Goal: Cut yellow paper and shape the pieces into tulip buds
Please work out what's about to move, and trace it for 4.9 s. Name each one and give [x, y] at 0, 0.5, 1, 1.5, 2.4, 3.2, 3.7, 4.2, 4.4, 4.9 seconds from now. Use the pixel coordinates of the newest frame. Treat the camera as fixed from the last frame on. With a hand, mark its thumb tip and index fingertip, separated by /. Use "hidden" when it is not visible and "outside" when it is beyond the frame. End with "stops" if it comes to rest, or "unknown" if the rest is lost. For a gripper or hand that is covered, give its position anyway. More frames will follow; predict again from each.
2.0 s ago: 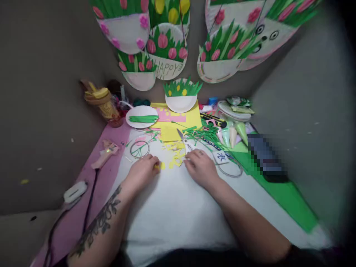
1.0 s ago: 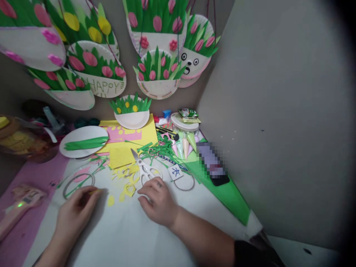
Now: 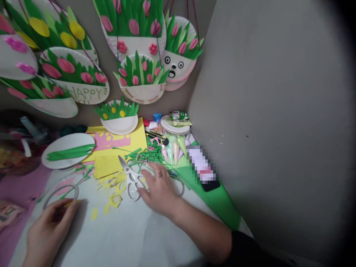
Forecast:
small yellow paper petal: [95, 214] [95, 214] [95, 214] [95, 214] [95, 214] [95, 218] [106, 212] [102, 209] [102, 208] [95, 216]
small yellow paper petal: hidden hidden hidden hidden [83, 217] [84, 221] [96, 218] hidden hidden hidden
thin white tape strip: hidden [101, 195] [93, 202] hidden hidden hidden hidden hidden hidden hidden
right hand: [139, 188]/[142, 170] [122, 196]/[118, 189] [112, 205]/[114, 197] [114, 208]/[120, 198] [121, 212]/[112, 206] [96, 217]/[94, 215] [107, 207]/[108, 207] [104, 206]/[106, 208] [102, 209]/[104, 206] [100, 215]/[100, 216]

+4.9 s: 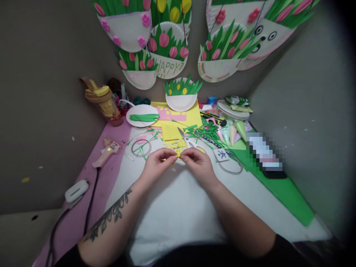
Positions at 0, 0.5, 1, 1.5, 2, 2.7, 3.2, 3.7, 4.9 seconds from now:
left hand: [177, 157]/[176, 156] [175, 159]/[178, 161] [176, 159]/[178, 160] [177, 158]/[177, 157] [177, 158]/[175, 158] [178, 157]/[171, 156] [178, 157]/[171, 157] [175, 154]/[167, 155] [179, 158]/[172, 156]

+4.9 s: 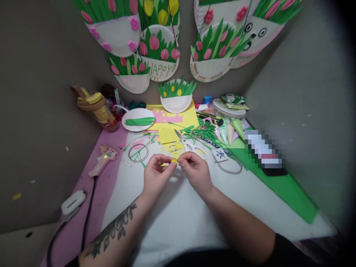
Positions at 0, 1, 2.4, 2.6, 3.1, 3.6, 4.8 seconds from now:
left hand: [176, 162]/[168, 161] [174, 162]/[168, 161] [175, 161]/[173, 163] [174, 161]/[172, 165] [176, 162]/[175, 166] [173, 161]/[172, 166] [172, 164]/[171, 169]
right hand: [179, 159]/[180, 162] [178, 160]/[179, 164] [178, 157]/[181, 162] [178, 157]/[178, 162] [179, 157]/[182, 162] [182, 154]/[182, 157] [179, 158]/[177, 155]

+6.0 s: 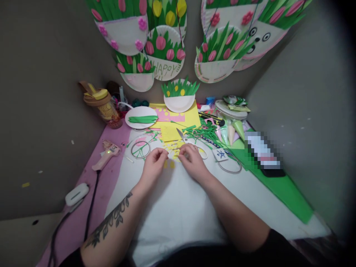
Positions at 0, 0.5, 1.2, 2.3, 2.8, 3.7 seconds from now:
small yellow paper petal: [168, 154] [176, 158] [176, 157] [175, 156] [173, 156] [170, 154]
left hand: [169, 153]/[168, 156] [175, 157]/[174, 160] [178, 156]/[177, 164] [175, 157]/[172, 161] [173, 155]/[171, 158] [170, 153]/[169, 157]

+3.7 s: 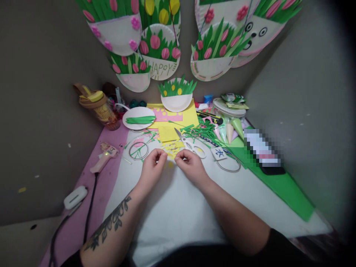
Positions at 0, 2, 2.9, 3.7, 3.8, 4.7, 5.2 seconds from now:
small yellow paper petal: [167, 155] [164, 144] [179, 131] stops
thin white tape strip: [171, 159] [164, 153] hidden hidden hidden hidden hidden
left hand: [167, 154]/[166, 158] [166, 138]/[163, 144] [180, 128]/[172, 125] [179, 129]/[171, 126] [179, 128]/[170, 125] [179, 129]/[169, 126] [178, 129]/[167, 127]
right hand: [176, 158]/[177, 161] [196, 149]/[196, 155] [184, 170]/[184, 165] [184, 169]/[184, 166] [183, 169]/[185, 166] [186, 170]/[187, 167] [186, 170]/[188, 167]

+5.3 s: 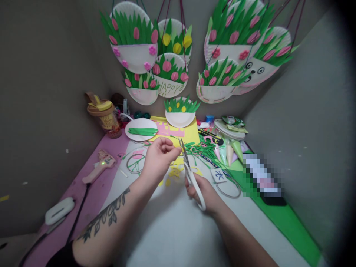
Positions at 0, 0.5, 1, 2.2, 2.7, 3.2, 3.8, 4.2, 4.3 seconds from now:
white-handled scissors: [189, 170] [188, 170] [194, 163] [190, 160] stops
small yellow paper petal: [182, 151] [180, 150] [179, 147] [178, 178] [179, 180] [180, 181] [161, 181] stops
left hand: [183, 149]/[172, 145] [182, 148]/[171, 145] [182, 146]/[175, 141] [178, 181]/[174, 176] [178, 185]/[177, 190] [179, 185]/[178, 187] [155, 174]/[155, 178] [154, 178]/[153, 184] [155, 178]/[154, 184]
right hand: [186, 191]/[188, 188] [187, 191]/[188, 188] [189, 177]/[190, 173] [179, 178]/[179, 179] [181, 178]/[182, 182] [181, 179]/[181, 183] [174, 190]/[168, 189] [162, 206]/[159, 183] [163, 205]/[159, 183]

